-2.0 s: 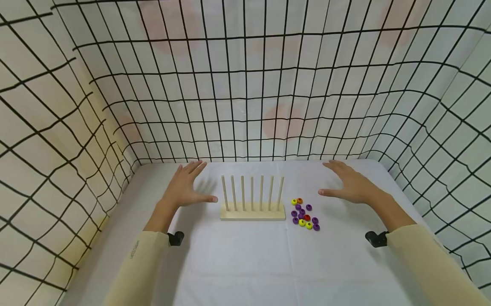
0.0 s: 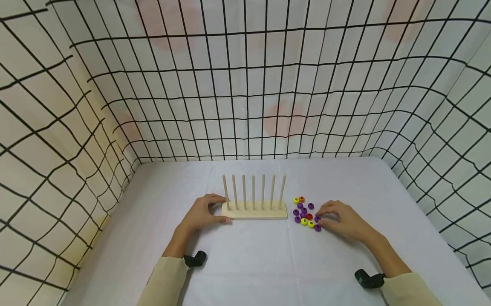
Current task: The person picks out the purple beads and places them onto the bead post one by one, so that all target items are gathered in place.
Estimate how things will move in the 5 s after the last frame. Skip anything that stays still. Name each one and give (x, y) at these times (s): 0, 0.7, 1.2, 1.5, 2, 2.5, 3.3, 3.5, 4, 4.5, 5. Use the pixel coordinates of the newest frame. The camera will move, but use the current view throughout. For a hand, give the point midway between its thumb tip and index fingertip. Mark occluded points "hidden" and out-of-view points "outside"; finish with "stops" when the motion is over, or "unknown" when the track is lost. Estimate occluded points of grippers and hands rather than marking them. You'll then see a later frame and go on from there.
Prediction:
purple bead: (317, 218) (318, 211) (315, 197) (311, 186) (294, 173) (268, 167) (233, 164) (229, 166) (228, 169) (233, 199) (233, 199)
left hand: (233, 210) (232, 210) (232, 210) (233, 210) (234, 208) (235, 205) (236, 202) stops
right hand: (320, 220) (321, 212) (317, 200) (314, 189) (297, 176) (271, 169) (236, 166) (232, 167) (232, 171) (239, 168) (270, 163)

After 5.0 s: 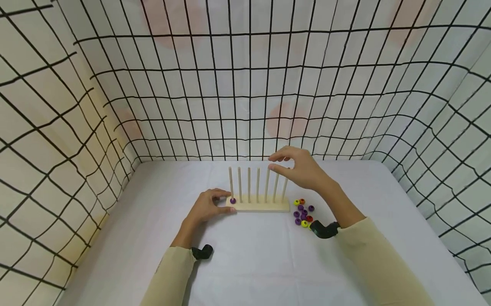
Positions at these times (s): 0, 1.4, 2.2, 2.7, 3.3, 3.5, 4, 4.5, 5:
purple bead: (311, 208) (311, 208) (311, 208) (312, 208) (315, 201) (313, 192) (305, 168) (278, 158) (248, 160)
right hand: (273, 164) (319, 206) (317, 209) (314, 209) (317, 203) (315, 193) (307, 171) (281, 162) (252, 163)

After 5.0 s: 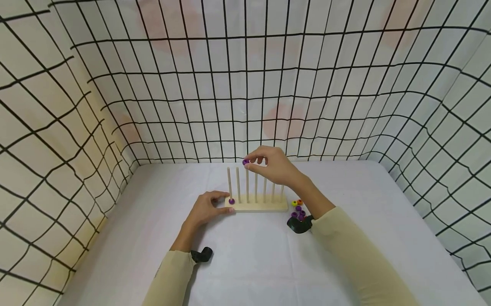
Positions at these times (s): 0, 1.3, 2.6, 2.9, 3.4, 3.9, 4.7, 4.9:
purple bead: (245, 162) (228, 174) (231, 199) stops
right hand: (249, 164) (232, 169) (267, 165) (284, 165) (303, 181) (310, 198) (309, 211) (307, 212)

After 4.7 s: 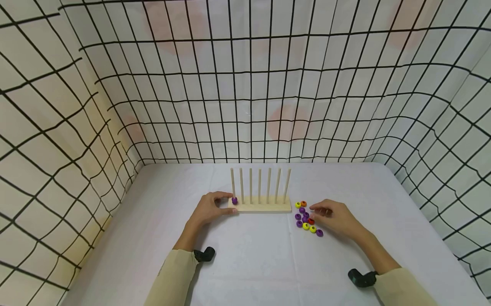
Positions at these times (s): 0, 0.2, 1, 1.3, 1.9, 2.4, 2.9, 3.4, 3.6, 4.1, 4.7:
purple bead: (306, 215) (306, 215) (306, 215) (307, 214) (310, 204) (309, 189) (301, 173) (278, 164) (269, 163) (247, 164) (230, 168)
right hand: (313, 212) (311, 213) (309, 214) (309, 214) (313, 206) (311, 190) (304, 175) (282, 167) (273, 166) (250, 166) (233, 170)

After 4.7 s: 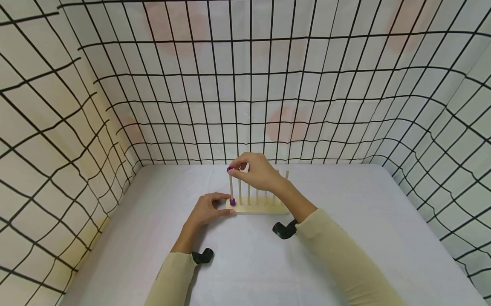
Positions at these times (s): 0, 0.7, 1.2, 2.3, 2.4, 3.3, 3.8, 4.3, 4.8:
purple bead: (230, 169) (230, 173) (232, 197) stops
right hand: (233, 171) (233, 171) (246, 167) (306, 179) (309, 183) (319, 209) (318, 221) (319, 231) (320, 230)

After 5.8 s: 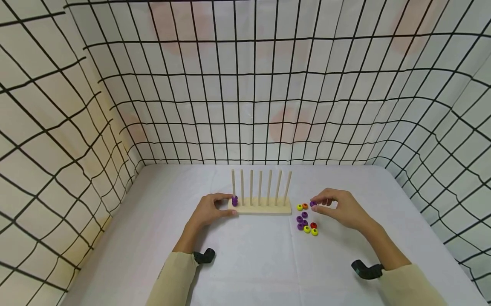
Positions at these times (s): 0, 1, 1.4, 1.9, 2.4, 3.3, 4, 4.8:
purple bead: (313, 204) (283, 170) (268, 166) (248, 167) (235, 167) (232, 169) (234, 195) (234, 195)
right hand: (314, 205) (286, 173) (270, 170) (250, 170) (237, 170) (234, 172) (239, 170) (275, 170)

